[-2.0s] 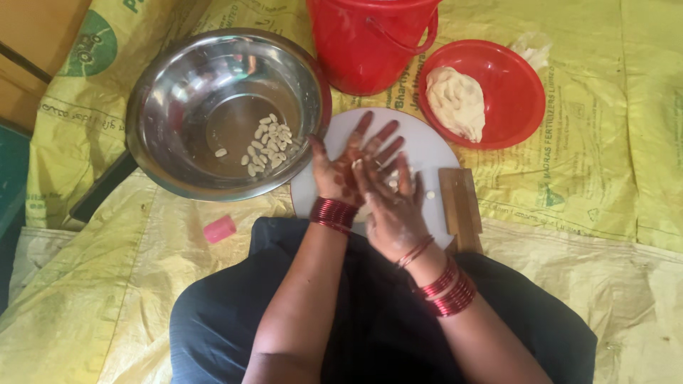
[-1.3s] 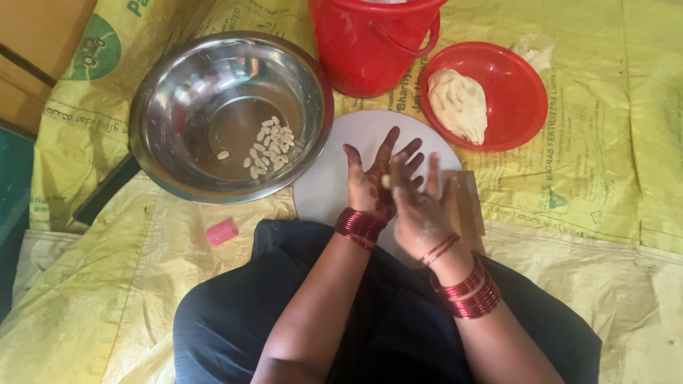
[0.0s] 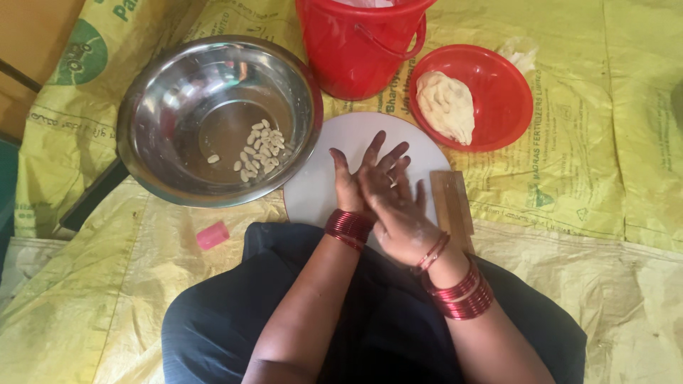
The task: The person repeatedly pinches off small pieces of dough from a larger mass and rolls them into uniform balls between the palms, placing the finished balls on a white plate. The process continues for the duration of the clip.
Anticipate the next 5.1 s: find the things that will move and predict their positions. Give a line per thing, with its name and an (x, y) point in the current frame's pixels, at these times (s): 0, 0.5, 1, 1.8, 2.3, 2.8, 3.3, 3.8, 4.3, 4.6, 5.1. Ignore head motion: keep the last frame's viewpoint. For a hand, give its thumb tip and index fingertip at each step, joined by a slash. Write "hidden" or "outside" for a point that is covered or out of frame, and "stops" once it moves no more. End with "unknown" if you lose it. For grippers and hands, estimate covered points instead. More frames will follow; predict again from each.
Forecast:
small dough ball: (373, 186) (370, 191) (393, 187) (430, 181) stops
small dough ball: hidden hidden hidden hidden hidden hidden (382, 188) (346, 174) (361, 182) (363, 183) (367, 185)
left hand: (324, 148)/(380, 131) (328, 155)/(370, 142) (369, 156)/(359, 150) (365, 213)/(365, 203) (371, 221)/(365, 202) (375, 216)/(369, 204) (382, 184)/(379, 173) (307, 140)/(370, 124) (305, 147)/(363, 125) (308, 143)/(363, 124) (311, 146)/(368, 127)
right hand: (381, 223)/(366, 169) (374, 203)/(376, 155) (426, 182)/(427, 179) (381, 208)/(384, 195) (375, 212)/(382, 210) (382, 205)/(381, 205) (390, 195)/(389, 179) (369, 215)/(356, 170) (388, 224)/(369, 170) (380, 246)/(358, 191) (392, 225)/(377, 173)

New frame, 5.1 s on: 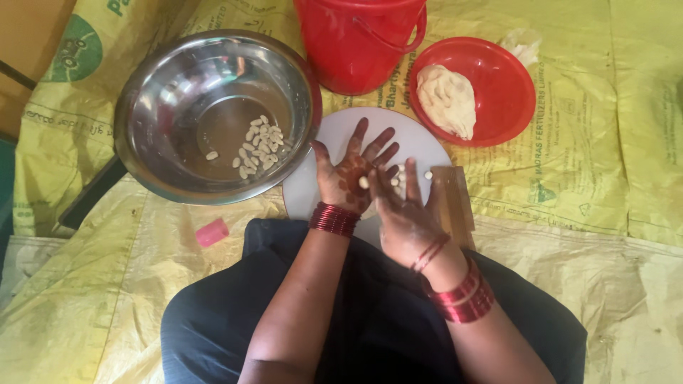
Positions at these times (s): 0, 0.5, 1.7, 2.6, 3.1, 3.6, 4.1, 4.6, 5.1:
small dough ball: (364, 182) hidden hidden hidden (384, 178) hidden hidden hidden hidden
left hand: (307, 143)/(366, 122) (318, 145)/(378, 128) (314, 146)/(371, 127) (389, 169)/(394, 176) (381, 173)/(389, 176) (373, 162)/(385, 155) (373, 159)/(377, 155) (370, 171)/(359, 172) (368, 222)/(360, 194)
right hand: (389, 222)/(374, 169) (388, 213)/(374, 159) (370, 193)/(369, 175) (393, 177)/(397, 172) (408, 174)/(404, 177) (377, 206)/(375, 207) (397, 170)/(394, 160) (415, 182)/(416, 182) (424, 177)/(421, 165)

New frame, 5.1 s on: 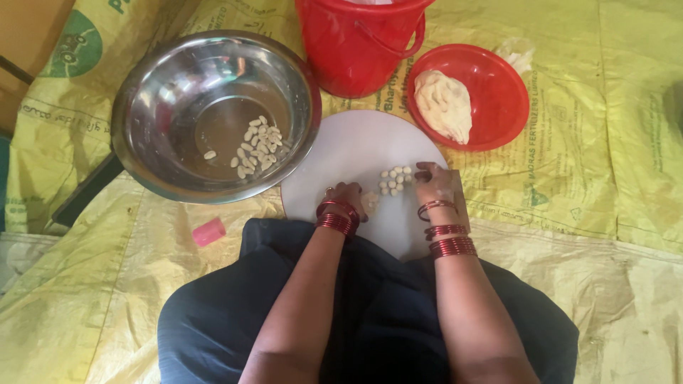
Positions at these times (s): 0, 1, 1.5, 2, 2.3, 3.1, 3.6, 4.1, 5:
small dough ball: hidden hidden hidden hidden (382, 174) (338, 169) hidden hidden hidden
left hand: (366, 220)/(358, 192) (360, 198)/(358, 187) (377, 212)/(366, 198) (362, 203)/(362, 193) (365, 202)/(369, 191) (298, 132)/(349, 112) (320, 133)/(370, 122) (315, 134)/(371, 119) (294, 137)/(350, 110)
right hand: (421, 177)/(419, 166) (371, 201)/(370, 195) (374, 201)/(379, 196) (379, 197)/(381, 188) (388, 170)/(387, 167) (366, 214)/(344, 172) (370, 219)/(351, 165) (370, 222)/(354, 168) (372, 232)/(352, 178)

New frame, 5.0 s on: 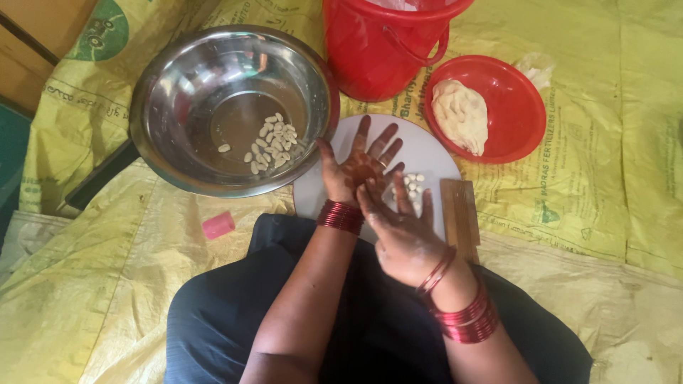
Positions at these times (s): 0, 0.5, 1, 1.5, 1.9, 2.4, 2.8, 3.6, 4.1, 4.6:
left hand: (314, 140)/(369, 117) (312, 143)/(369, 118) (330, 144)/(390, 126) (329, 142)/(388, 123) (339, 145)/(395, 129) (388, 155)/(377, 146) (365, 202)/(363, 195) (365, 200)/(360, 192) (367, 203)/(364, 191) (378, 221)/(376, 207)
right hand: (384, 239)/(368, 184) (397, 226)/(383, 171) (396, 217)/(386, 161) (388, 230)/(369, 177) (381, 201)/(390, 151) (433, 179)/(441, 172) (423, 196)/(432, 186) (373, 206)/(372, 198) (379, 204)/(377, 199) (388, 203)/(385, 202)

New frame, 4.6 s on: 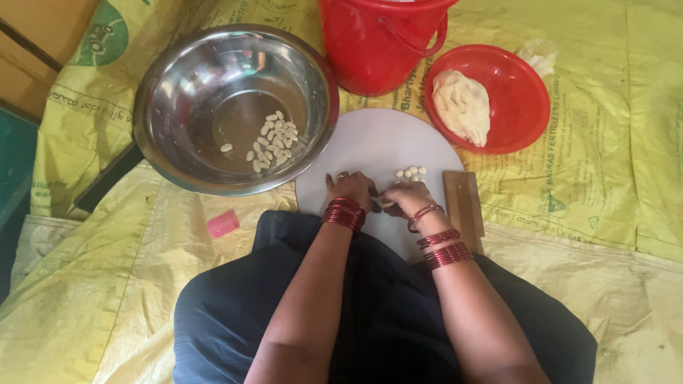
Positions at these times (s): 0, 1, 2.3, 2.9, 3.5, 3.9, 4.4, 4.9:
small dough ball: hidden (378, 166) (368, 174) (368, 173) (368, 171) (357, 168) (344, 164) (333, 160)
left hand: (376, 211)/(375, 196) (336, 133)/(400, 121) (309, 134)/(367, 107) (319, 133)/(378, 113) (312, 130)/(387, 109) (341, 126)/(402, 123) (367, 132)/(394, 139) (293, 129)/(326, 119)
right hand: (386, 192)/(383, 191) (390, 200)/(391, 150) (388, 225)/(376, 167) (377, 227)/(352, 176) (402, 170)/(397, 151) (378, 177)/(375, 168) (378, 180)/(374, 167) (384, 185)/(383, 181)

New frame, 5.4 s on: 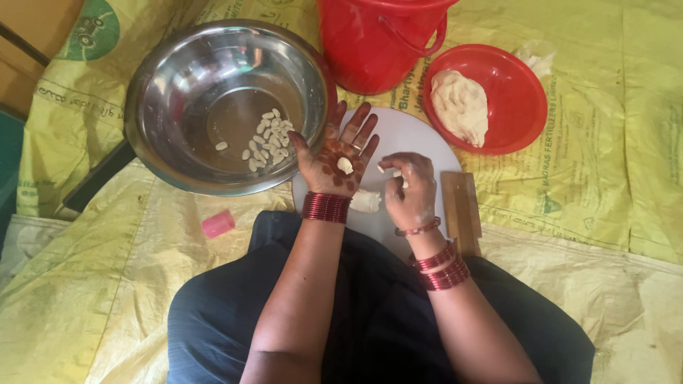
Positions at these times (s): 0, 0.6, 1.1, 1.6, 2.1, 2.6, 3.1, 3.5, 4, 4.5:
small dough ball: (345, 165) (366, 162) (369, 163) (374, 165) (345, 155) (356, 156) (359, 164) (360, 170) (363, 179) (373, 169)
left hand: (285, 131)/(343, 104) (347, 123)/(380, 113) (361, 131)/(372, 120) (368, 138)/(373, 127) (329, 126)/(338, 115) (293, 130)/(347, 109) (311, 131)/(381, 106) (315, 135)/(376, 111) (303, 136)/(360, 106) (316, 139)/(374, 115)
right hand: (398, 176)/(385, 162) (373, 175)/(376, 157) (388, 163)/(390, 156) (385, 166)/(389, 159) (374, 215)/(363, 188) (385, 176)/(381, 149) (376, 195)/(361, 148) (377, 207)/(367, 151) (387, 227)/(361, 175) (393, 204)/(382, 153)

